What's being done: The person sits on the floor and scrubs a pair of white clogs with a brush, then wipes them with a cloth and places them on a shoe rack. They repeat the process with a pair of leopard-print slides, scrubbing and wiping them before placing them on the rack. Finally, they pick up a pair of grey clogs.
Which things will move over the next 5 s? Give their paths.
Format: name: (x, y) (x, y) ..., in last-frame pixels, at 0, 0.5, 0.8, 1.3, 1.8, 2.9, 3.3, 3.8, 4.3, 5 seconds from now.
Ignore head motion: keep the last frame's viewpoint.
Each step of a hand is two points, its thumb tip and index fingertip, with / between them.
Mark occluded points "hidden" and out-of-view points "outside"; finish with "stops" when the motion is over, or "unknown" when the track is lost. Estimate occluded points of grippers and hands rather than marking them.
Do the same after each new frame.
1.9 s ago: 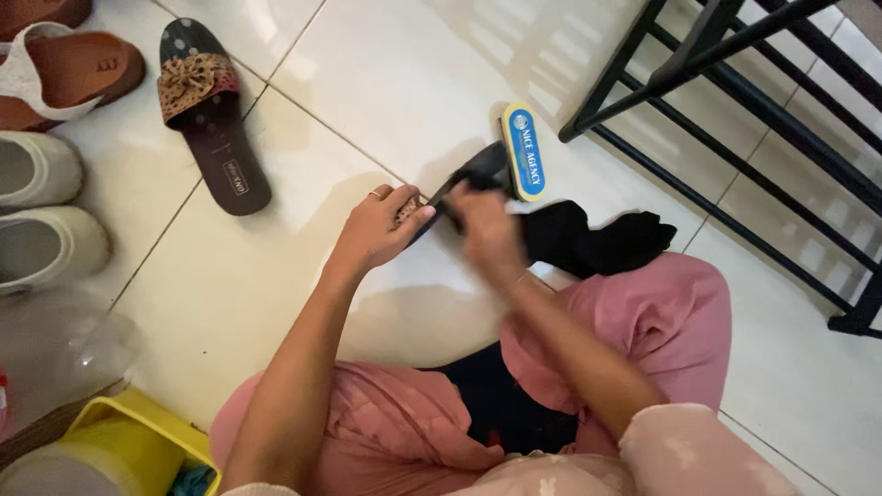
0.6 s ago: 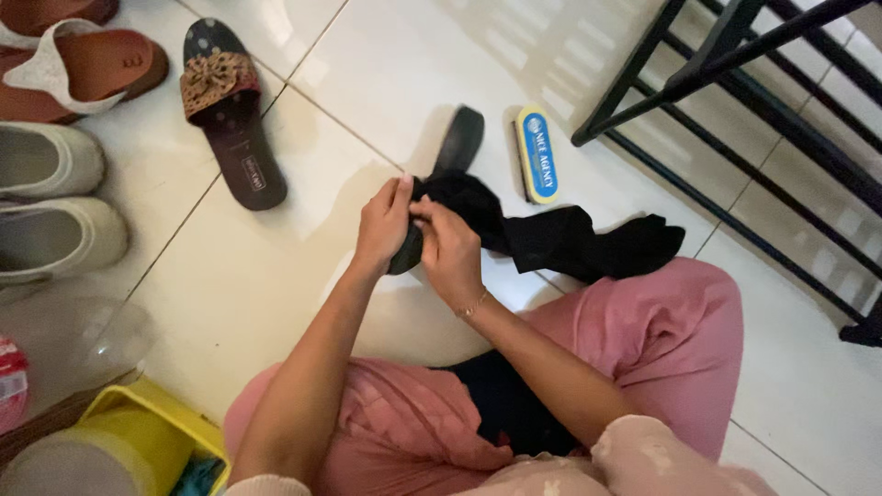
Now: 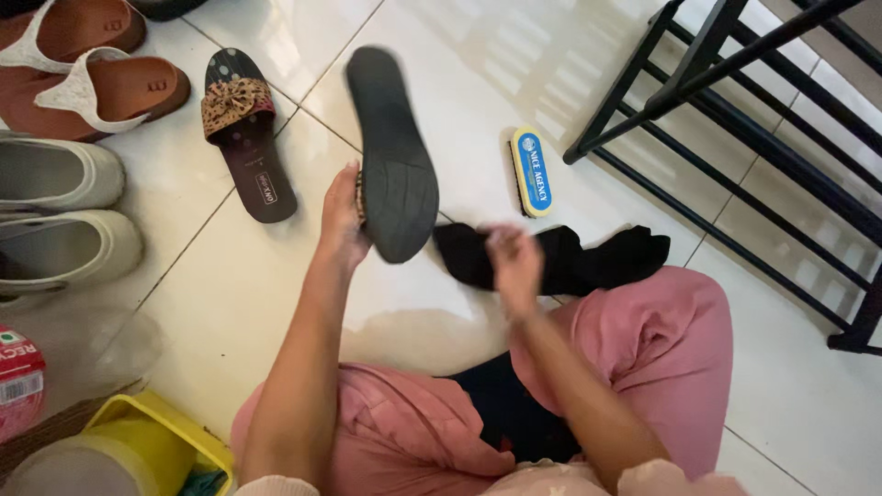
leopard-print slide: (391, 156) (434, 185) (393, 165) (398, 188) (404, 200) (421, 198) (421, 201) (411, 202) (426, 193) (379, 167)
yellow and blue shoe brush: (531, 172) (531, 172) (531, 172) (521, 149) (476, 111) (514, 163) (505, 176) (431, 218) (516, 150) (441, 218)
black cloth: (554, 259) (549, 251) (520, 293) stops
left hand: (349, 165)/(369, 172) (391, 172)/(404, 189) (354, 158)/(368, 182) (361, 176)/(380, 192) (371, 175)/(390, 188) (403, 269)/(379, 190) (402, 272)/(374, 195) (411, 270)/(377, 193) (422, 264)/(382, 200) (393, 204)/(379, 179)
right hand: (494, 230)/(497, 227) (465, 237)/(468, 215) (469, 303)/(467, 293) (506, 177)/(538, 146) (478, 137)/(485, 98) (490, 195)/(496, 163) (484, 211)/(491, 195) (446, 237)/(434, 202) (504, 181)/(520, 146) (433, 249)/(451, 207)

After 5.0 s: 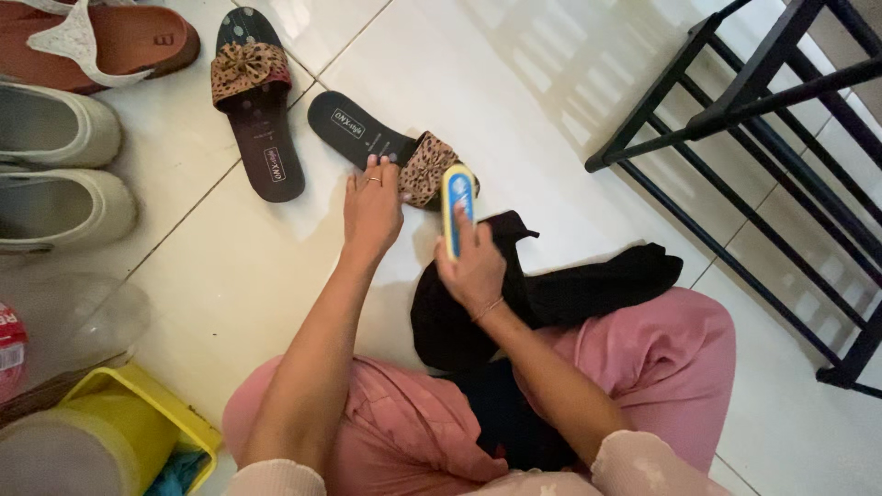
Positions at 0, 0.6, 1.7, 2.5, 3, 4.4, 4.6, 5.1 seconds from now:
leopard-print slide: (394, 152) (376, 193) (396, 218) (426, 237) (432, 225) (432, 199) (438, 198) (409, 194)
yellow and blue shoe brush: (459, 211) (465, 221) (428, 268) (456, 277) (425, 245) (456, 213) (494, 227) (561, 219)
left hand: (405, 191)/(393, 165) (406, 210)/(389, 208) (409, 275)/(373, 211) (399, 228)/(375, 178) (410, 228)/(391, 187) (405, 213)/(390, 190) (404, 208)/(383, 181) (369, 192)/(353, 178)
right hand: (444, 241)/(466, 200) (458, 256)/(458, 219) (421, 290)/(426, 253) (448, 308)/(457, 269) (409, 255)/(422, 228) (461, 236)/(445, 211) (494, 255)/(494, 222) (538, 239)/(557, 209)

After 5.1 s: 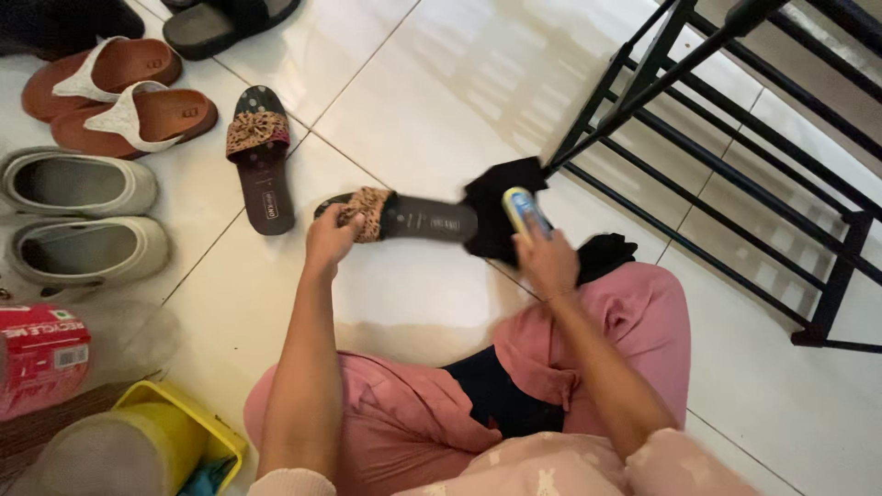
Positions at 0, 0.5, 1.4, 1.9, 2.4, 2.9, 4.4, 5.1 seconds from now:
leopard-print slide: (397, 218) (405, 199) (394, 197) (402, 185) (383, 180) (363, 170) (404, 124) (410, 115)
leopard-print slide: (260, 160) (260, 160) (260, 160) (260, 160) (260, 160) (260, 160) (254, 171) (288, 182)
yellow and blue shoe brush: (528, 220) (400, 241) (413, 199) (408, 190) (390, 242) (409, 262) (423, 290) (418, 277)
left hand: (361, 218)/(348, 210) (357, 223)/(361, 244) (355, 214)/(363, 232) (362, 207)/(368, 227) (360, 211)/(364, 230) (350, 209)/(357, 225) (302, 230)/(276, 216) (332, 235)/(275, 221)
right hand: (510, 240)/(523, 212) (421, 256)/(403, 242) (425, 235)/(407, 203) (418, 224)/(399, 196) (405, 279)/(398, 241) (403, 297)/(421, 252) (413, 170)/(455, 144) (433, 303)/(428, 270)

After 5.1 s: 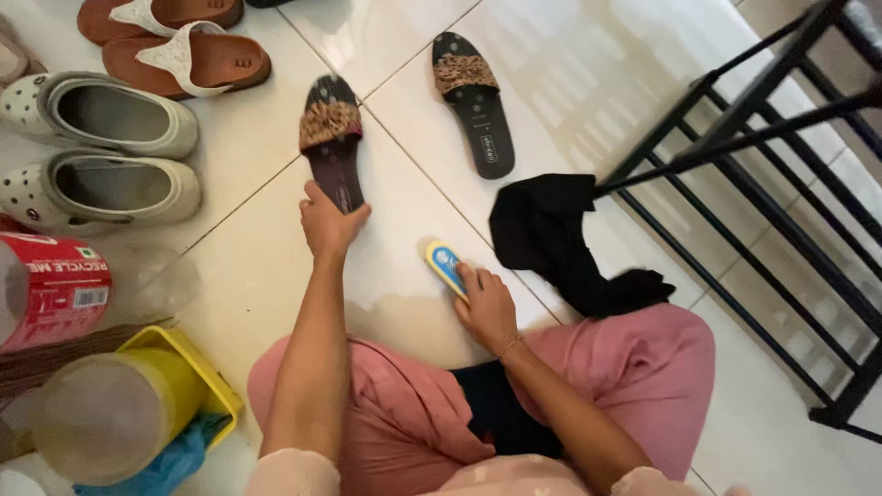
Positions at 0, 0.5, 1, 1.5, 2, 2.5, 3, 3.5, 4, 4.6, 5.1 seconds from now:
leopard-print slide: (332, 146) (417, 215) (419, 209) (431, 205) (432, 201) (437, 200) (443, 202) (450, 207) (455, 219) (448, 217) (437, 228)
yellow and blue shoe brush: (449, 270) (558, 145) (569, 120) stops
black cloth: (562, 245) (562, 245) (575, 238) (540, 276) (514, 264) (507, 261) (520, 264) (530, 269) (531, 268) (535, 277) (540, 275)
left hand: (368, 210)/(313, 185) (445, 279)/(399, 242) (447, 272)/(392, 239) (413, 276)/(401, 235) (422, 278)/(401, 237) (418, 280)/(398, 228) (421, 280)/(399, 215) (422, 281)/(401, 215) (423, 292)/(406, 219) (424, 290)/(409, 219) (434, 262)/(412, 193)
right hand: (458, 299)/(460, 264) (565, 137)/(557, 132) (508, 217)/(527, 178) (440, 272)/(421, 261) (436, 271)/(421, 241) (437, 264)/(426, 234) (434, 264)/(428, 232) (443, 271)/(433, 242) (447, 244)/(450, 216) (460, 294)/(443, 276) (457, 222)/(461, 183)

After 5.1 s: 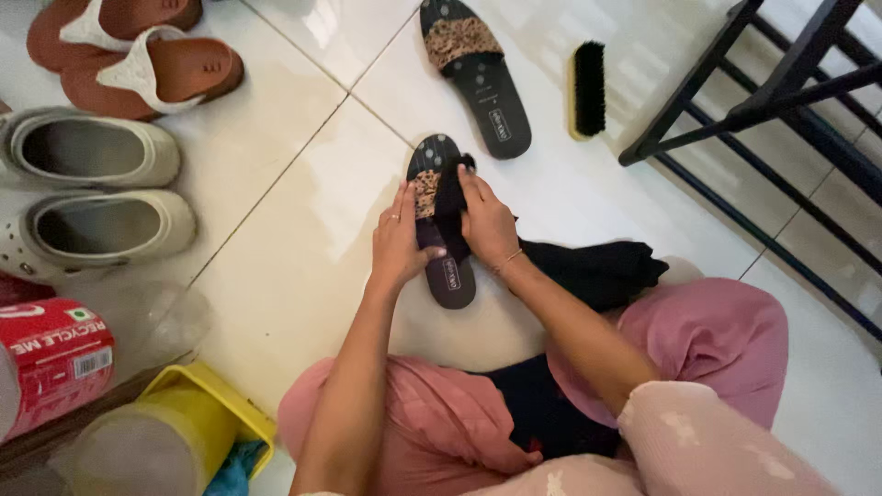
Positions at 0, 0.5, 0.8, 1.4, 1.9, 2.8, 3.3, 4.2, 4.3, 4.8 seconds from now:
leopard-print slide: (441, 220) (435, 253) (425, 250) (423, 249) (424, 252) (424, 254) (423, 256) (460, 254) stops
black cloth: (562, 267) (578, 269) (571, 240) (582, 241) (591, 250) (584, 253) (580, 268) stops
left hand: (442, 257)/(408, 184) (423, 238)/(442, 207) (412, 239)/(411, 191) (422, 241)/(414, 210) (417, 244)/(420, 211) (420, 239)/(421, 216) (425, 257)/(429, 212) (426, 254)/(423, 206) (424, 262)/(422, 207) (430, 265)/(440, 211)
right hand: (462, 210)/(462, 167) (494, 220)/(489, 205) (474, 212)/(449, 192) (499, 256)/(476, 230) (504, 265)/(486, 246) (488, 252)/(476, 223) (485, 263)/(480, 247) (446, 268)/(447, 262) (442, 257)/(445, 257) (457, 267)/(466, 256)

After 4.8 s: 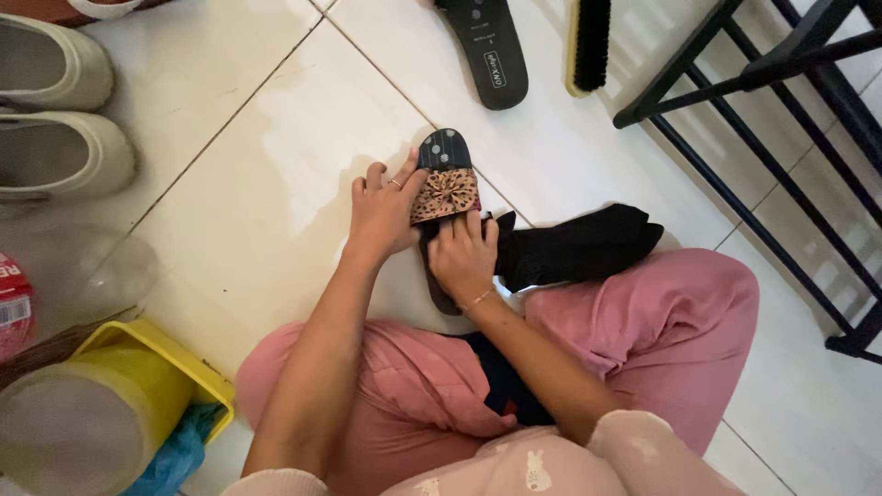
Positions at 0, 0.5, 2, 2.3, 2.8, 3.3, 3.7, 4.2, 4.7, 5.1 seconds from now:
leopard-print slide: (446, 220) (454, 216) (439, 231) (432, 236) (437, 235) (444, 223) (454, 223) (439, 226) (444, 226) (455, 228)
black cloth: (562, 249) (571, 251) (568, 231) (565, 241) (569, 246) (573, 245) (580, 246) (557, 250) (569, 237) (598, 236)
left hand: (408, 231)/(422, 174) (415, 228)/(421, 179) (420, 227)/(431, 182) (421, 226)/(430, 184) (424, 235)/(433, 178) (418, 234)/(427, 176) (453, 230)/(462, 183) (429, 189)/(429, 163) (442, 191)/(440, 173) (441, 199)/(421, 175)
right hand: (437, 236)/(446, 224) (435, 227)/(435, 197) (469, 204)/(469, 170) (453, 252)/(457, 219) (459, 235)/(451, 224) (478, 220)/(479, 196) (478, 209)/(495, 192) (426, 247)/(443, 215) (467, 213)/(464, 180) (536, 203)/(528, 183)

